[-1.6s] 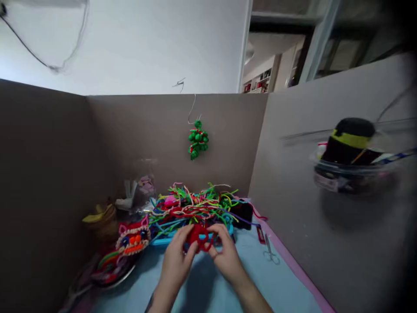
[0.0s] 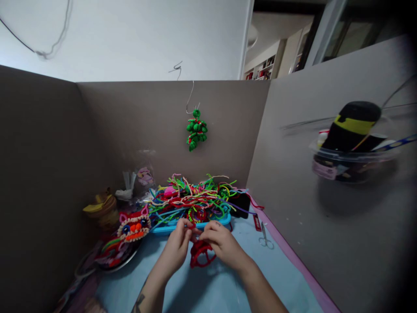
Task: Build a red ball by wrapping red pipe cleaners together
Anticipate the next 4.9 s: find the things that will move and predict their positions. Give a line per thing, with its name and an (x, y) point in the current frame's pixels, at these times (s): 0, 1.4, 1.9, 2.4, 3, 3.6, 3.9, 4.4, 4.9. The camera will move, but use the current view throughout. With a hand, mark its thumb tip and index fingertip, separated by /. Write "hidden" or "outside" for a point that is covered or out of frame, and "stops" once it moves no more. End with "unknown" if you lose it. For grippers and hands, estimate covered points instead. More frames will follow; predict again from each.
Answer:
red pipe cleaner ball: (202, 251) (207, 244) (205, 246) (204, 248) (199, 235) (198, 233) (197, 235) stops
left hand: (192, 228)/(196, 228) (206, 257)/(208, 227) (213, 263)/(213, 228) (209, 268)/(210, 237) (203, 249)/(196, 216) (201, 245)/(198, 216) (198, 247)/(202, 220) (199, 249)/(202, 225) (201, 248)/(199, 223)
right hand: (206, 237)/(197, 242) (212, 233)/(211, 233) (214, 235)/(213, 229) (213, 240)/(210, 229) (217, 230)/(218, 227) (209, 232)/(205, 236) (211, 236)/(205, 242) (227, 220)/(222, 225) (210, 235)/(201, 231)

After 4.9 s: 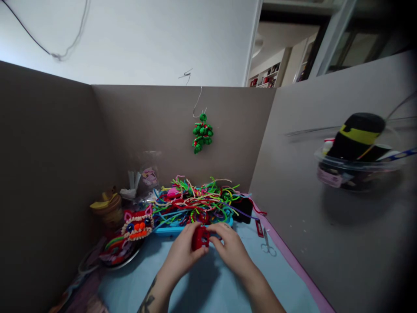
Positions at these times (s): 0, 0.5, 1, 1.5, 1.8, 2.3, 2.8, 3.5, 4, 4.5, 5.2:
red pipe cleaner ball: (200, 238) (204, 241) (206, 242) (205, 246) (202, 247) (200, 227) (203, 226) stops
left hand: (204, 250)/(203, 225) (206, 255)/(208, 230) (209, 257)/(207, 220) (213, 263)/(205, 221) (208, 259)/(206, 222) (199, 225)/(190, 214) (202, 227)/(192, 215) (204, 229)/(192, 217) (202, 229)/(201, 223) (206, 232)/(201, 226) (200, 228)/(196, 224)
right hand: (214, 237)/(205, 233) (211, 240)/(206, 237) (212, 236)/(208, 232) (213, 240)/(208, 239) (211, 246)/(209, 248) (209, 232)/(208, 234) (212, 232)/(206, 230) (217, 229)/(213, 234) (215, 231)/(209, 229) (214, 231)/(211, 231) (213, 229)/(211, 227)

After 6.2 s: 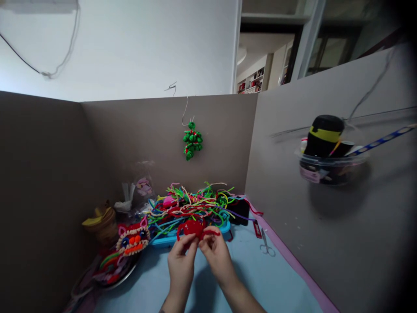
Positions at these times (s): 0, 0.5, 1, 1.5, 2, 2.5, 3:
left hand: (197, 241)/(196, 236) (190, 234)/(186, 230) (199, 238)/(195, 234) (201, 239)/(197, 236) (199, 239)/(196, 234) (196, 238)/(192, 234) (199, 240)/(195, 237)
right hand: (200, 239)/(204, 231) (210, 240)/(210, 235) (205, 235)/(204, 236) (203, 235)/(203, 236) (203, 235)/(200, 231) (202, 238)/(202, 232) (210, 230)/(207, 226)

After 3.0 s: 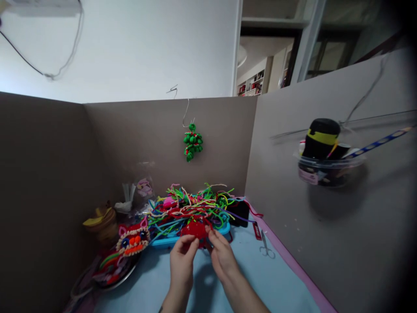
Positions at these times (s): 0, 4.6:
red pipe cleaner ball: (196, 233) (191, 242)
left hand: (199, 241)/(195, 238) (181, 245)/(182, 236)
right hand: (209, 231)/(207, 227) (208, 255)/(209, 248)

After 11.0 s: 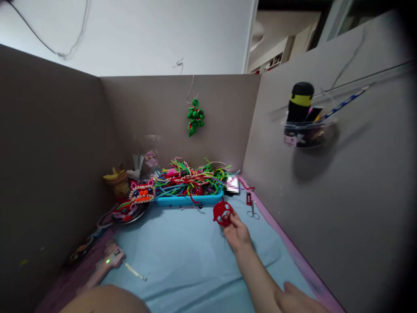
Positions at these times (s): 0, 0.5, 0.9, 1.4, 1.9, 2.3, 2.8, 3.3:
red pipe cleaner ball: (223, 214) (220, 212) (222, 214) (204, 214) (182, 211) (187, 221) stops
right hand: (228, 215)/(230, 209) (227, 215)/(228, 209) (228, 216)/(230, 210) (210, 215)/(211, 208) (195, 204)/(195, 202) (182, 183)/(180, 176) (185, 181)/(180, 177) (191, 168)/(187, 166)

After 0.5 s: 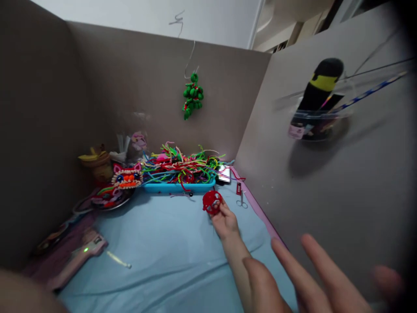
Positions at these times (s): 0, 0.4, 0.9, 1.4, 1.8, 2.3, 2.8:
red pipe cleaner ball: (212, 203) (214, 204) (195, 204) (173, 200) (177, 210) stops
right hand: (219, 206)/(221, 199) (219, 206)/(222, 200) (201, 205)/(203, 198) (187, 194)/(187, 191) (174, 170)/(172, 163) (176, 169)/(171, 164) (184, 156)/(180, 153)

